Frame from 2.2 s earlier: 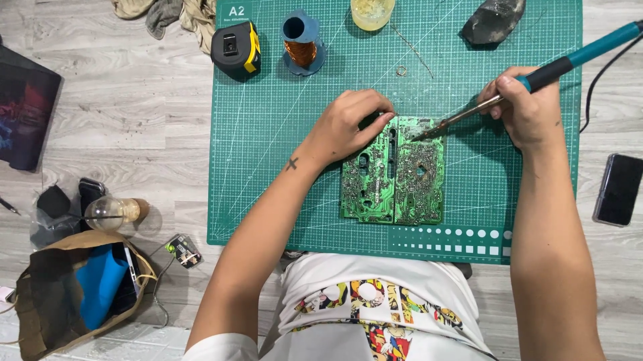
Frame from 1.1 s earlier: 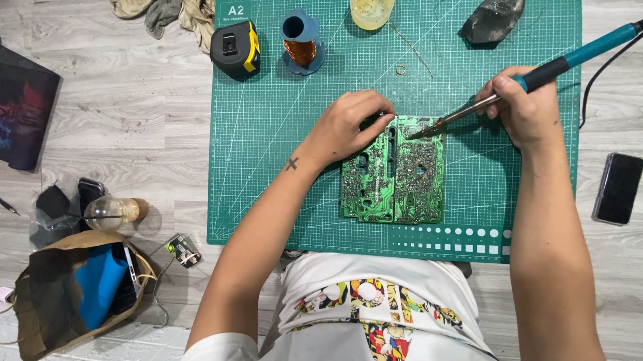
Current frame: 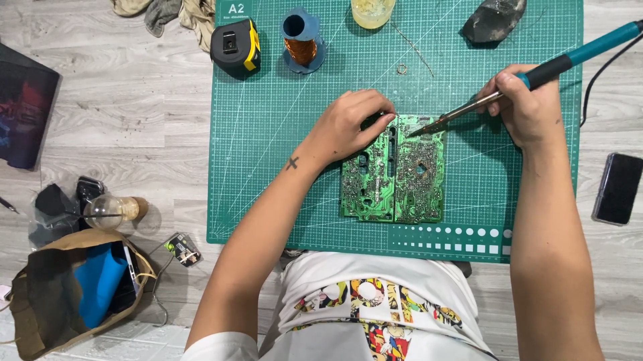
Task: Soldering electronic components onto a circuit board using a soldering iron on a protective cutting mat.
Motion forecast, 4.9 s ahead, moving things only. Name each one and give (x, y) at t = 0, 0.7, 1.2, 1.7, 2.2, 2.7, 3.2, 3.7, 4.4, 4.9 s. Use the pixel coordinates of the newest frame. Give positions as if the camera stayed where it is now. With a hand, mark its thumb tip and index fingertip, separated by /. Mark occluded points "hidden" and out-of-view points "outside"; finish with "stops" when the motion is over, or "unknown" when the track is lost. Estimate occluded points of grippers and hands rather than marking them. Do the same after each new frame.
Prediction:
right hand: (499, 77)/(495, 89) (502, 76)/(498, 86) (504, 76)/(500, 86) (504, 75)/(502, 86) (506, 72)/(503, 83) (514, 68)/(513, 85) (508, 73)/(501, 86) (511, 68)/(509, 79) (512, 69)/(509, 81) (529, 60)/(522, 69)

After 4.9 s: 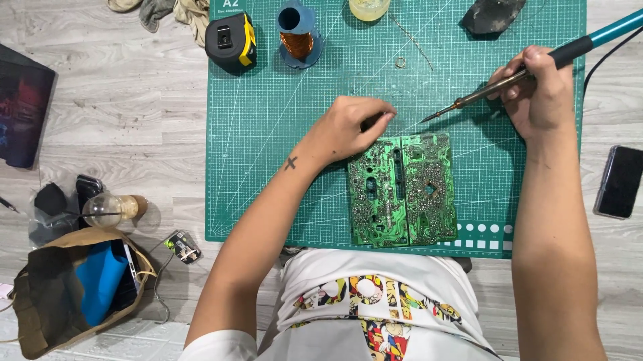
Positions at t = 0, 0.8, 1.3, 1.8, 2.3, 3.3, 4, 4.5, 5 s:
teal-handled soldering iron: (537, 67) (537, 53) (530, 59) (521, 63) (501, 77) (466, 107) (551, 140) (516, 191) (595, 98)
green circuit board: (402, 191) (402, 191) (402, 191) (402, 191) (402, 191) (402, 191) (402, 191) (402, 191) (390, 163)
left hand: (388, 115)/(394, 112) (379, 118)/(378, 110) (377, 113)/(376, 109) (379, 113)/(376, 109) (388, 104)/(388, 102) (400, 114)/(404, 109) (364, 130)/(356, 137) (370, 204)/(370, 205) (337, 139)/(336, 144)
right hand: (528, 53)/(521, 62) (523, 44)/(520, 39) (507, 56)/(507, 47) (506, 62)/(497, 49) (477, 82)/(479, 68) (418, 109)/(435, 97) (539, 133)/(531, 121) (518, 180)/(506, 176) (579, 85)/(568, 77)

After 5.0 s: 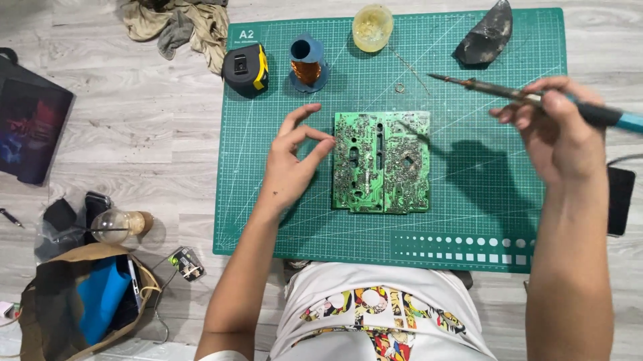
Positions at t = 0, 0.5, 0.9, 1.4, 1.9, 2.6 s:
teal-handled soldering iron: (558, 104) (517, 83) (503, 90) (499, 92) stops
green circuit board: (381, 162) (379, 155) (377, 171) stops
left hand: (334, 144)/(333, 149) (377, 104)/(375, 104) (385, 118)/(379, 119) (380, 111)/(376, 114) stops
right hand: (543, 94)/(533, 88) (505, 70)/(497, 89) (484, 88)/(477, 103) (475, 93)/(471, 108) stops

